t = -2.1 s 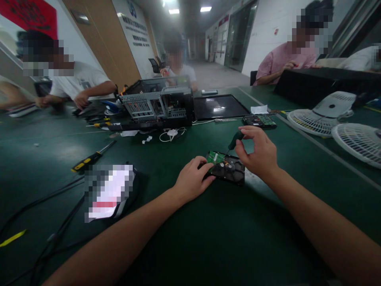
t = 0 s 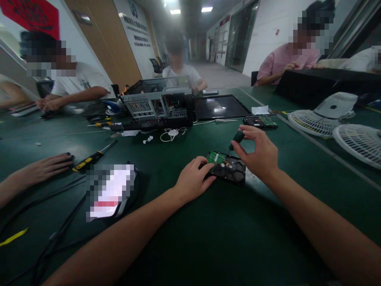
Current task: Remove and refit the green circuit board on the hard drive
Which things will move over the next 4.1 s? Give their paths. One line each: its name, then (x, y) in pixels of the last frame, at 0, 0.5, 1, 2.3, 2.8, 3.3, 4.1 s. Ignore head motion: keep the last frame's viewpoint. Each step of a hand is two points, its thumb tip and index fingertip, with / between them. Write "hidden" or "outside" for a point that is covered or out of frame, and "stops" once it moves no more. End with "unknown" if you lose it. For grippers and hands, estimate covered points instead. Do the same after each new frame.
black hard drive: (227, 168) (227, 167) (227, 167) (222, 165) (219, 153) (213, 157) (218, 151)
green circuit board: (217, 158) (217, 158) (217, 158) (214, 161) (214, 146) (204, 145) (206, 137)
small screwdriver with dark green handle: (235, 142) (235, 144) (236, 143) (192, 161) (192, 161) (187, 159) (185, 155)
left hand: (214, 177)/(215, 165) (214, 177)/(215, 165) (214, 176)/(215, 165) (199, 159)/(203, 160) (207, 157)/(204, 159) (204, 152)/(203, 159) (200, 145)/(201, 152)
right hand: (235, 144)/(242, 134) (238, 143)/(243, 133) (237, 143)/(241, 131) (223, 182)/(220, 146) (218, 166)/(225, 141) (222, 149)/(224, 139) (234, 137)/(205, 154)

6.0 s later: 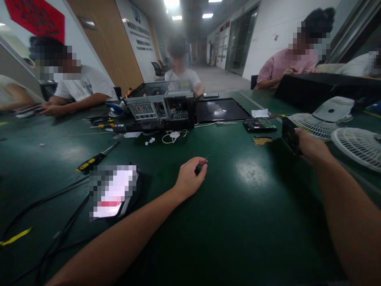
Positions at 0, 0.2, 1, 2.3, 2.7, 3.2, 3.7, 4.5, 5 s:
black hard drive: hidden hidden (235, 153) (214, 166) (213, 165) (219, 168) (216, 166) stops
small screwdriver with dark green handle: (200, 167) (200, 165) (196, 163) (198, 167) (225, 157) (257, 147) (257, 149) (263, 143) (273, 140)
left hand: (207, 166)/(209, 162) (206, 165)/(209, 162) (203, 160)/(205, 162) (206, 166)/(212, 155) (219, 176)/(207, 150) (221, 187)/(207, 154) (218, 183)/(204, 151) (215, 180)/(208, 154) (217, 182)/(203, 152)

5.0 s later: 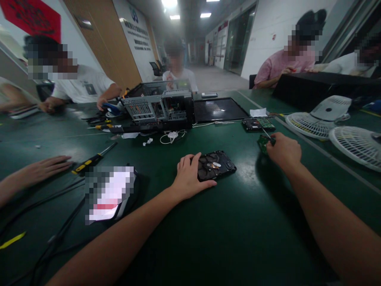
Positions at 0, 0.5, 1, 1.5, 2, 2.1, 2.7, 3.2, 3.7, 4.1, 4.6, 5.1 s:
black hard drive: (215, 166) (213, 163) (211, 162) (210, 161) (209, 160) (209, 160) (210, 162) (211, 162) (212, 163) (213, 164) (211, 161) (211, 161)
green circuit board: (264, 143) (243, 144) (233, 150) (230, 155) (224, 159) (222, 162) (220, 162) (222, 162) (222, 163) (227, 160) (227, 159) (225, 163)
small screwdriver with dark green handle: (271, 139) (260, 149) (250, 154) (245, 154) (241, 154) (240, 154) (236, 153) (236, 153) (236, 154) (241, 151) stops
left hand: (215, 182)/(202, 153) (208, 176)/(202, 149) (209, 174)/(200, 149) (213, 176)/(212, 174) (213, 174)/(210, 172) (210, 173)/(211, 167) (212, 177)/(197, 148) (211, 174)/(195, 148) (211, 176)/(198, 149) (215, 178)/(209, 152) (216, 183)/(222, 163) (215, 182)/(221, 164)
right hand: (269, 141)/(273, 137) (245, 146)/(247, 138) (233, 153)/(236, 149) (230, 154)/(231, 151) (226, 155)/(229, 151) (225, 157)/(229, 152) (226, 159)/(223, 145) (226, 161)/(225, 150) (227, 162)/(227, 154) stops

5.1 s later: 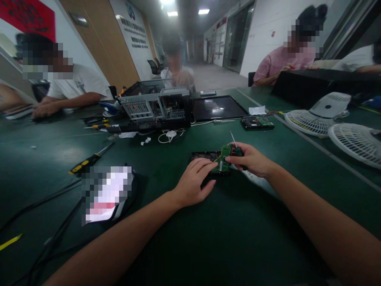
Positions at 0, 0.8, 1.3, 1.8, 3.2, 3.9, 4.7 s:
small screwdriver with dark green handle: (238, 150) (236, 154) (242, 156) (242, 157) (240, 150) (236, 151) (236, 152)
left hand: (214, 181)/(220, 163) (210, 175)/(213, 156) (207, 174)/(216, 165) (208, 174)/(213, 172) (211, 178)/(219, 170) (212, 176)/(215, 161) (214, 181)/(219, 168)
right hand: (226, 159)/(226, 152) (225, 164)/(224, 158) (233, 171)/(231, 166) (235, 172)/(232, 168) (226, 156)/(228, 154) (224, 156)/(223, 148) (224, 157)/(224, 150)

